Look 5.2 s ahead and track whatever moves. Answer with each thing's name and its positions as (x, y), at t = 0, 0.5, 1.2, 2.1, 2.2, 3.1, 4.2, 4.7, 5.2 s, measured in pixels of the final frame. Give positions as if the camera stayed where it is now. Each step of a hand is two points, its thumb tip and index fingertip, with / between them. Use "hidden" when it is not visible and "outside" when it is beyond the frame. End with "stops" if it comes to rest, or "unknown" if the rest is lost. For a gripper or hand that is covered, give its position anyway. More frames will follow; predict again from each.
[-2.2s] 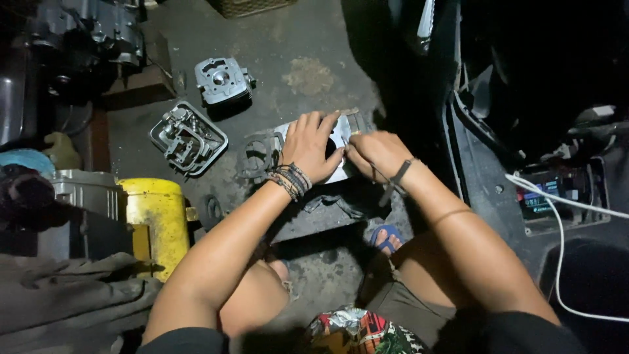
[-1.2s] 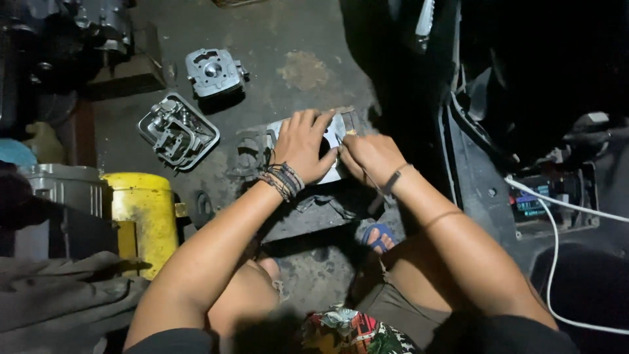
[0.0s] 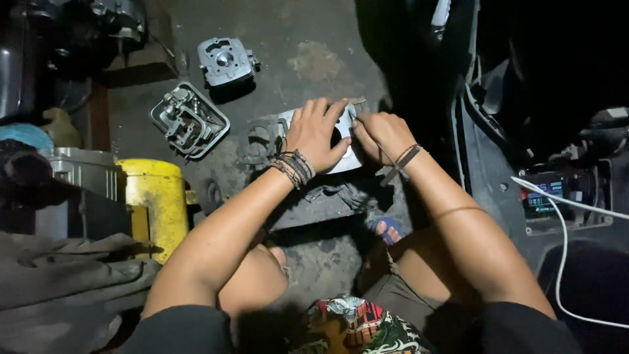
T-handle metal tool: (386, 154) (387, 165) (388, 164) (384, 171) (378, 160) hidden (354, 98) (352, 89) (362, 95)
dark grey rag: (336, 191) (336, 191) (336, 191) (336, 191) (336, 191) (336, 191) (353, 115) (354, 108) (365, 114)
right hand: (358, 126)/(367, 136) (361, 143)/(366, 147) (357, 143)/(365, 147) (358, 143)/(367, 151) (353, 131)/(363, 140) (368, 190)/(373, 172) (351, 125)/(361, 120) (351, 112)/(360, 110) (359, 121)/(365, 117)

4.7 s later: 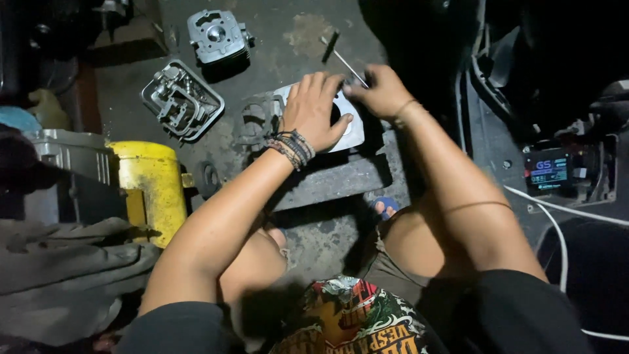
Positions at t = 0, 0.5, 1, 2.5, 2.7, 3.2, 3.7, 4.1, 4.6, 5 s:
T-handle metal tool: (350, 68) (361, 73) (353, 72) (343, 80) (342, 67) (351, 76) (350, 66) (363, 60) (356, 65) (352, 77)
dark grey rag: (352, 87) (363, 92) (353, 87) (357, 93) (353, 82) (360, 86) (356, 81) (366, 78) (357, 81) (362, 89)
left hand: (347, 114)/(340, 76) (346, 114)/(340, 77) (349, 120)/(338, 92) (344, 115)/(334, 93) (344, 115)/(337, 86) (346, 112)/(335, 91) (344, 112)/(335, 93) (345, 111)/(333, 92) (345, 113)/(335, 90) (351, 119)/(333, 100)
right hand: (349, 92)/(358, 90) (358, 102)/(363, 97) (348, 93)/(358, 94) (351, 99)/(354, 96) (351, 88)/(359, 84) (355, 93)/(358, 92) (352, 86)/(356, 81) (360, 81)/(364, 82) (353, 83)/(362, 86) (349, 93)/(360, 95)

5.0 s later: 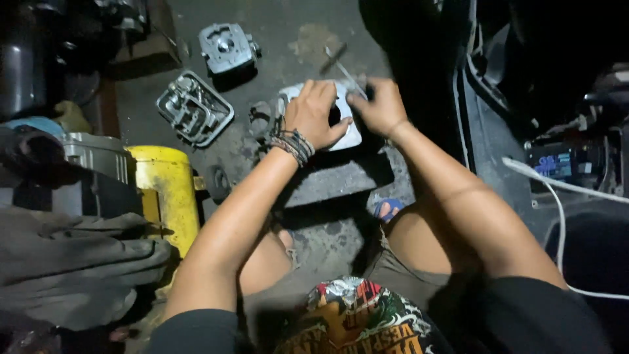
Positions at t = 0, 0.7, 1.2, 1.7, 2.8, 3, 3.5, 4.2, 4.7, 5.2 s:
T-handle metal tool: (351, 80) (352, 65) (345, 79) (344, 71) (350, 71) (354, 82) (396, 49) (355, 73) (422, 45) (424, 82)
dark grey rag: (358, 90) (355, 79) (351, 91) (351, 85) (355, 85) (358, 97) (401, 69) (356, 117) (296, 127) (268, 111)
left hand: (350, 120)/(331, 102) (346, 118)/(329, 105) (345, 119)/(329, 103) (343, 116)/(332, 92) (347, 116)/(334, 97) (348, 113)/(334, 92) (345, 111)/(334, 91) (348, 128)/(339, 120) (272, 105)/(265, 87) (335, 139)/(329, 94)
right hand: (348, 95)/(359, 97) (347, 82)/(352, 82) (346, 98)/(351, 95) (348, 90)/(357, 89) (352, 88)/(360, 85) (357, 100)/(360, 92) (396, 69)/(398, 71) (367, 100)/(369, 104) (419, 58)/(418, 60) (405, 56)/(379, 64)

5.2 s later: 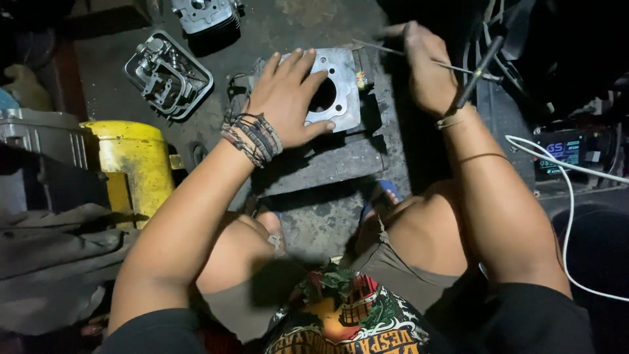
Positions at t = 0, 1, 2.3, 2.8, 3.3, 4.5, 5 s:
T-handle metal tool: (432, 61) (419, 76) (428, 61) (419, 67) (428, 59) (420, 64) (417, 66)
left hand: (327, 123)/(321, 70) (323, 136)/(325, 72) (332, 136)/(324, 74) stops
right hand: (412, 28)/(381, 36) (379, 72)/(364, 68) (383, 65)/(372, 64) (377, 71)/(370, 76) (385, 60)/(381, 60) (376, 64)/(367, 68) (375, 65)/(365, 65)

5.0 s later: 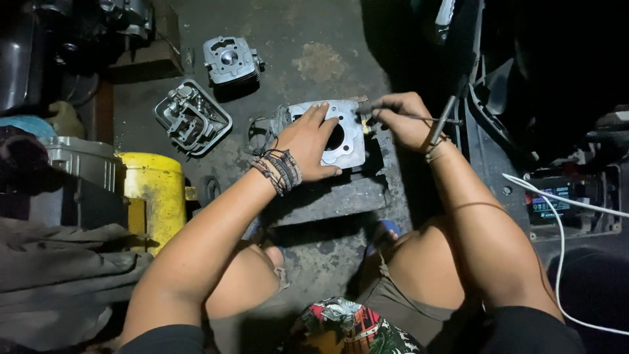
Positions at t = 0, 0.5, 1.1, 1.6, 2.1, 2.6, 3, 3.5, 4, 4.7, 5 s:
right hand: (376, 114)/(368, 113) (391, 101)/(383, 97) (387, 105)/(380, 102) (381, 107)/(372, 104) (374, 110)/(367, 111) (370, 109)/(362, 111) (377, 104)/(371, 109) (377, 109)/(369, 109) (379, 111)/(374, 111) (384, 106)/(377, 106) (382, 110)/(376, 112)

